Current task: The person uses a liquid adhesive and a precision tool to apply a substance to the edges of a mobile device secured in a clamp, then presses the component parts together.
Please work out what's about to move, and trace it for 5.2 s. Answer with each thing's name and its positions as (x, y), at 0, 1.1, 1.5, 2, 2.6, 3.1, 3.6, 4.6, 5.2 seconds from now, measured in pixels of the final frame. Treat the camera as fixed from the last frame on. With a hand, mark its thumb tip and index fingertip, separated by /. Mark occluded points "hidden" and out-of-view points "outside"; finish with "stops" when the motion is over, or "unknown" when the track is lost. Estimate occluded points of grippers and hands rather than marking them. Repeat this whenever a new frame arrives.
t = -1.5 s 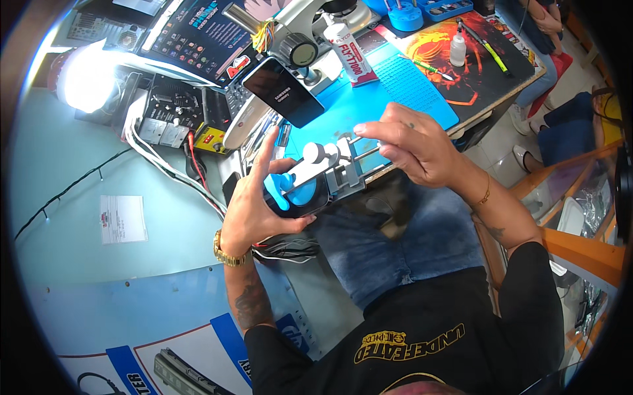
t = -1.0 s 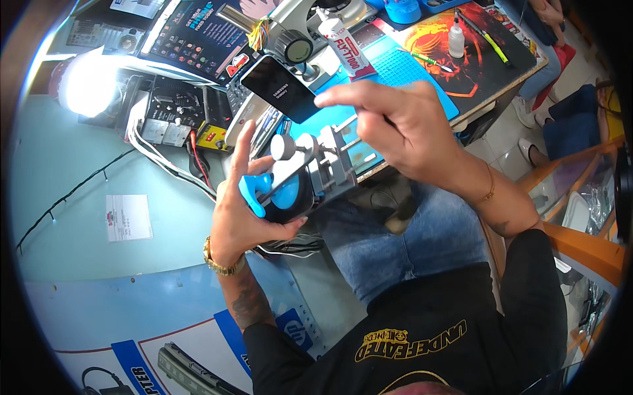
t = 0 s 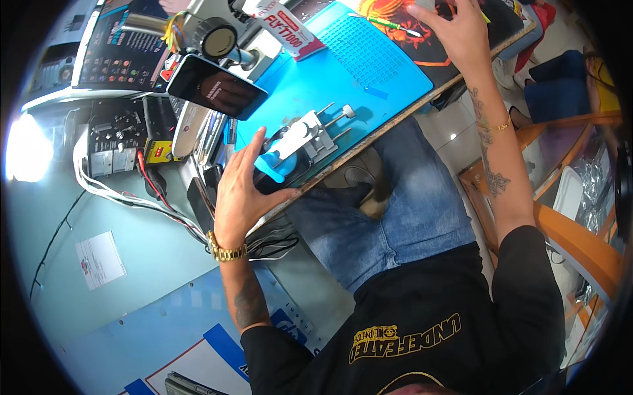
metal screen-separator clamp with blue suction cup and clamped black phone: (292, 150) (277, 145) (279, 144) (282, 144) (292, 152) (285, 153) (278, 155) (285, 157) (290, 149)
small clear needle-tip squeeze bottle: (425, 5) (356, 95) (340, 110) (337, 113) (418, 44) (427, 8) (423, 12) stops
left hand: (289, 194)/(260, 125) (243, 185)/(230, 161) (242, 182)/(230, 159) (245, 183)/(231, 160) (256, 188)/(230, 164) (288, 193)/(212, 165) (288, 185)/(219, 158) stops
right hand: (413, 6)/outside (368, 110)/(344, 95) (358, 119)/(333, 105) (354, 123)/(330, 110) (419, 58)/(414, 30) (429, 16)/outside (322, 134)/(319, 129) (322, 128)/(301, 116) (362, 110)/(336, 93)

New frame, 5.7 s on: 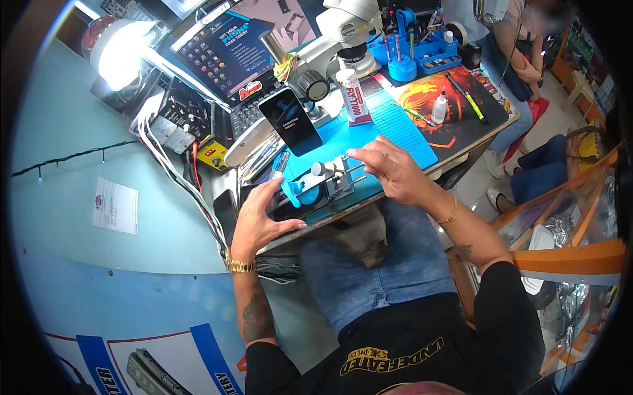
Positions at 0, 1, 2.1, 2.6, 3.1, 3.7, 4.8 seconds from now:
metal screen-separator clamp with blue suction cup and clamped black phone: (313, 186) (316, 193) (326, 189) (329, 203) (322, 210) (322, 204) (321, 204)
small clear needle-tip squeeze bottle: (439, 109) (439, 109) (439, 109) (442, 114) (374, 154) (371, 151) (366, 149)
left hand: (303, 226)/(281, 179) (308, 233)/(300, 190) (317, 215)/(309, 176) (319, 231)/(308, 182) (294, 237)/(258, 215) (299, 237)/(262, 213) (303, 236)/(261, 212)
right hand: (367, 170)/(347, 151) (353, 170)/(347, 148) (407, 129)/(418, 105) (431, 118)/(439, 100) (379, 157)/(361, 147) (377, 155)/(358, 147) (373, 154)/(353, 145)

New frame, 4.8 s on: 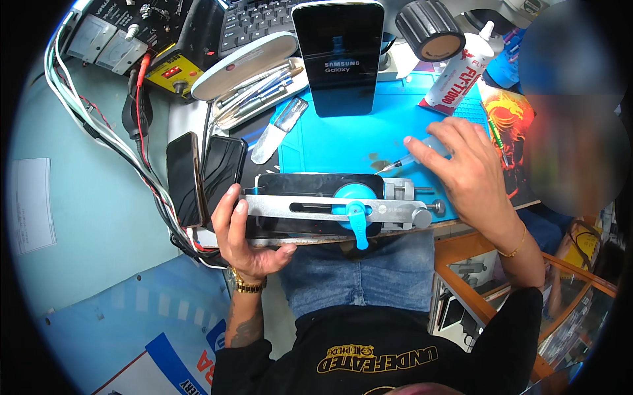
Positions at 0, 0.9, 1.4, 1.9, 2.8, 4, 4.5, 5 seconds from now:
metal screen-separator clamp with blue suction cup and clamped black phone: (338, 209) (343, 183) (343, 185) (344, 187) (341, 187) (313, 178) (299, 184) (298, 176)
small clear needle-tip squeeze bottle: (427, 151) (428, 240) (428, 235) (430, 237) (425, 241) hidden hidden hidden
left hand: (299, 245)/(240, 199) (263, 195)/(242, 171) unknown
right hand: (436, 164)/(417, 139) (421, 240)/(428, 222) (423, 236)/(428, 218) (429, 237)/(430, 219) (426, 241)/(423, 222) (512, 140)/(529, 130) (528, 151)/(550, 145) (424, 246)/(425, 230)

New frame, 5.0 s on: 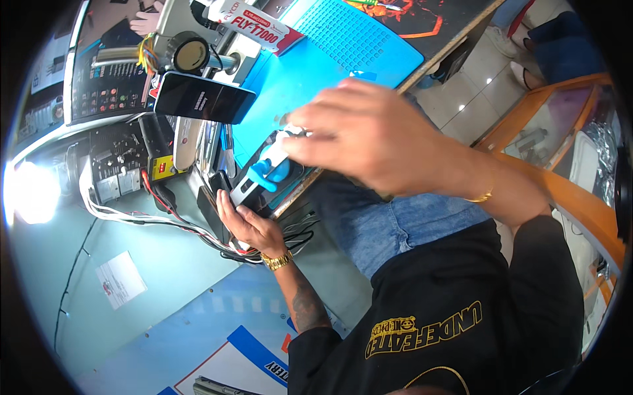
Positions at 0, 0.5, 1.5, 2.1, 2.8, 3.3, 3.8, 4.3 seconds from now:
metal screen-separator clamp with blue suction cup and clamped black phone: (267, 168) (271, 164) (275, 157) (283, 149) (265, 191) (267, 164) (288, 142) (285, 149)
left hand: (238, 207)/(221, 191) (243, 198)/(226, 183) (247, 194)/(227, 182) (289, 190)/(240, 159) (281, 237)/(262, 182) (281, 212)/(245, 168) (284, 186)/(257, 144) (256, 199)/(226, 187)
right hand: (318, 159)/(304, 147) (302, 146)/(300, 138) (302, 126)/(294, 111) (344, 111)/(312, 97) (330, 116)/(266, 112) (305, 70)/(268, 64) outside (391, 8)/outside

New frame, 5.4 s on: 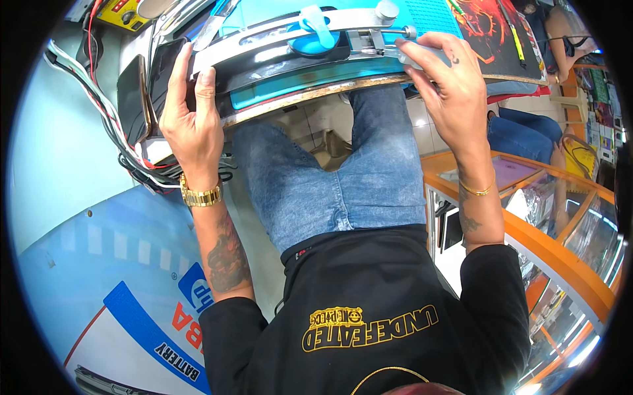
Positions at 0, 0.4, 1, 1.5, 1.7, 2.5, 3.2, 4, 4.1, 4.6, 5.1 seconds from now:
metal screen-separator clamp with blue suction cup and clamped black phone: (302, 38) (305, 38) (304, 37) (292, 42) (291, 46) (297, 73) (299, 72) (300, 70) (301, 70) (300, 56) (282, 39)
small clear needle-tip squeeze bottle: (417, 57) (418, 58) (417, 61) (452, 50) (427, 26) (401, 29) (398, 27) (395, 15) (393, 15) (496, 20) (491, 13)
left hand: (206, 70)/(186, 45) (210, 69)/(191, 46) (211, 68)/(191, 44) (203, 76)/(181, 47) (205, 81)/(183, 54) (197, 102)/(183, 78) (195, 103)/(181, 78) (200, 101)/(185, 77) (201, 101)/(186, 77) (201, 86)/(185, 56) (192, 76)/(176, 49)
right hand: (410, 69)/(400, 45) (414, 69)/(401, 45) (410, 76)/(393, 50) (437, 60)/(446, 31) (427, 37)/(423, 10) (404, 39)/(389, 14) (401, 33)/(386, 13) (402, 24)/(383, 3) (400, 24)/(381, 3) (488, 9)/(507, 2) (436, 26)/outside

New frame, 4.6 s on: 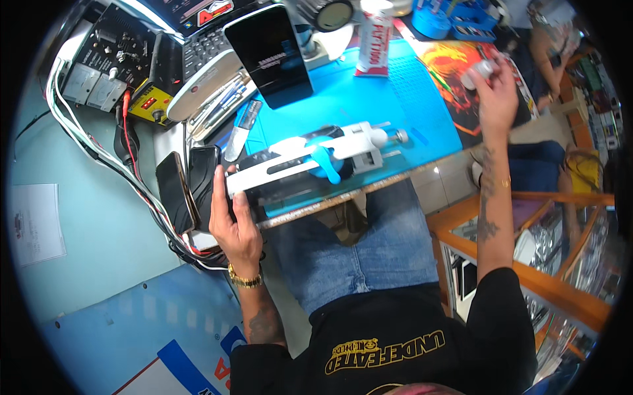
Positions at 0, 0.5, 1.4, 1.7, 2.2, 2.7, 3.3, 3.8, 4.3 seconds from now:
metal screen-separator clamp with blue suction cup and clamped black phone: (312, 161) (295, 144) (282, 144) (294, 143) (301, 156) (324, 218) (308, 154) (303, 155) (277, 167)
small clear needle-tip squeeze bottle: (479, 74) (470, 79) (470, 79) (470, 79) (470, 79) (470, 79) (470, 79) (461, 77) (397, 215)
left hand: (234, 192)/(216, 165) (225, 184)/(207, 158) (215, 180)/(199, 154) (267, 185)/(227, 142) (276, 194)/(263, 135) (288, 256)/(289, 177) (297, 198)/(293, 131) (283, 207)/(265, 122) (214, 216)/(187, 193)
right hand: (469, 68)/(486, 50) (419, 124)/(407, 100) (334, 123)/(333, 112) (392, 121)/(389, 111) (381, 153)/(377, 122) (434, 190)/(435, 167) (420, 112)/(426, 82) (455, 71)/(463, 72) (394, 232)/(396, 197)

